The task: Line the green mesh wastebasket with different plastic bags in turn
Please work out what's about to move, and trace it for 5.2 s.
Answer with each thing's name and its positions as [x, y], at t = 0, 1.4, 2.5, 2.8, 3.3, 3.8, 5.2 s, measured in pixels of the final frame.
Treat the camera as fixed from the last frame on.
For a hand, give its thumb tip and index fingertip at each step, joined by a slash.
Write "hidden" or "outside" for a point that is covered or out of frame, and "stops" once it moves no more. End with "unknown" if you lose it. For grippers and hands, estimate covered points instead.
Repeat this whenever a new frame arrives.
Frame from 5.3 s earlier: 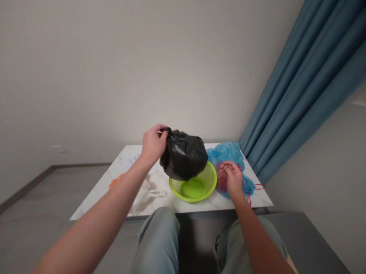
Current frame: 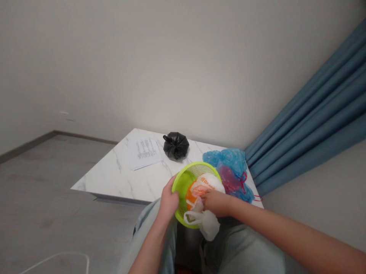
green mesh wastebasket: [197, 193] [199, 194] [196, 181] [201, 185] stops
white orange-printed bag with handles: [204, 199] [185, 198] [202, 178] [210, 170] [203, 177] [208, 181] [205, 182]
left hand: [177, 195]/[181, 175] [178, 196]/[179, 177] [180, 174]/[176, 166] [204, 180]/[207, 166] [182, 168]/[188, 158] [195, 176]/[203, 164] [173, 159]/[174, 160]
right hand: [206, 213]/[204, 212] [182, 205]/[179, 202] [207, 179]/[210, 170] [206, 175]/[209, 166] [220, 175]/[221, 172] [225, 177]/[223, 167] [234, 175]/[229, 170]

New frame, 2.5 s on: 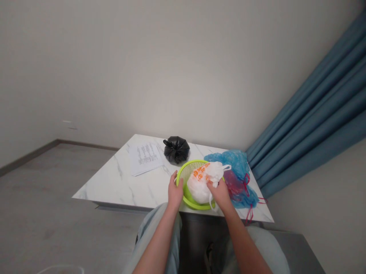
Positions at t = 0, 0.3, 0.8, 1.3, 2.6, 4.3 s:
white orange-printed bag with handles: [204, 183] [211, 174] [205, 181] [210, 186] [207, 186] [206, 186]
left hand: [181, 179]/[177, 171] [206, 184]/[208, 170] [183, 172]/[189, 162] [196, 180]/[204, 168] [174, 164]/[174, 166] [196, 166]/[197, 163]
right hand: [209, 183]/[212, 174] [207, 179]/[210, 169] [221, 178]/[223, 176] [227, 180]/[225, 170] [236, 178]/[231, 173] [229, 175]/[230, 177]

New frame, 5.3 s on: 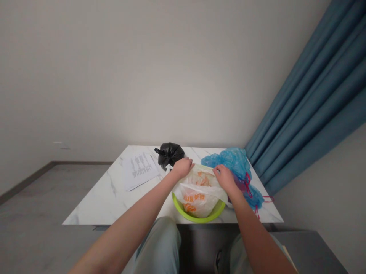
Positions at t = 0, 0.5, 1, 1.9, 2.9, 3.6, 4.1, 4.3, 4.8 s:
white orange-printed bag with handles: [200, 192] [200, 193] [199, 193] [202, 193] [201, 193] [204, 192] [204, 192] [203, 197] [202, 205]
crumpled white and orange bag: hidden hidden hidden hidden [201, 201] [197, 196] [198, 193] [203, 188] [201, 168]
left hand: [194, 164]/[191, 167] [195, 166]/[189, 171] [184, 167]/[184, 170] [179, 213]/[177, 194] [173, 212]/[174, 214] [186, 187]/[180, 172] [182, 185]/[179, 178] [182, 184]/[180, 178] [189, 178]/[187, 165]
right hand: [215, 170]/[214, 172] [211, 172]/[214, 177] [223, 168]/[221, 171] [229, 209]/[228, 209] [226, 222]/[223, 226] [202, 199]/[203, 188] [208, 192]/[206, 190] [216, 186]/[212, 184] [207, 178]/[204, 168]

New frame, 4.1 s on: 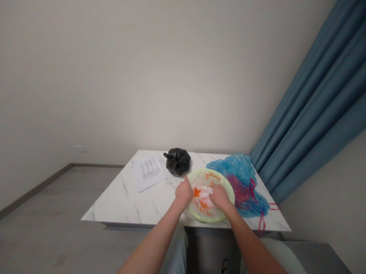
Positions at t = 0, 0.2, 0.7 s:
white orange-printed bag with handles: [209, 195] [208, 199] [208, 205]
crumpled white and orange bag: [204, 196] [208, 190] [207, 171]
left hand: [188, 188]/[186, 181] [189, 186]/[187, 181] [196, 179]/[194, 167]
right hand: [213, 195]/[211, 193] [221, 189]/[217, 187] [213, 180]/[210, 171]

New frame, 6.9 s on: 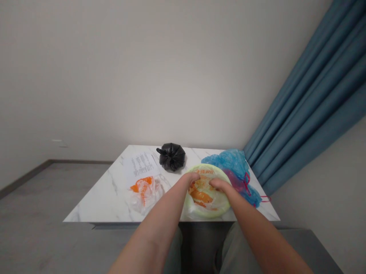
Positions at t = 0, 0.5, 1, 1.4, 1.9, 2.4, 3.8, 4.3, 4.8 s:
crumpled white and orange bag: [147, 193] [147, 193] [147, 193] [147, 193] [147, 193] [147, 193] [147, 201] [205, 189] [221, 199]

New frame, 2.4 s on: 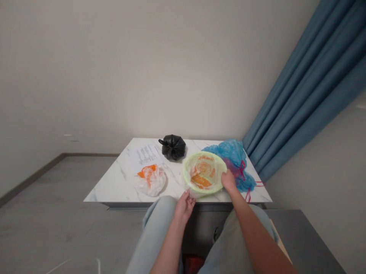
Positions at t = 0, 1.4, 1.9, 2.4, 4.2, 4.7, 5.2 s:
crumpled white and orange bag: [152, 180] [151, 185] [201, 172] [214, 179] [199, 175] stops
left hand: [191, 190]/[190, 191] [158, 186]/[157, 184] [203, 189]/[207, 193] [226, 198]/[223, 171] [180, 178]/[183, 180] [180, 178]/[180, 175] [174, 178]/[172, 170]
right hand: [224, 173]/[223, 171] [218, 167]/[227, 162] [205, 168]/[194, 172] [209, 171]/[206, 162] [215, 163]/[211, 164] [217, 165]/[217, 168] [217, 171]/[217, 170]

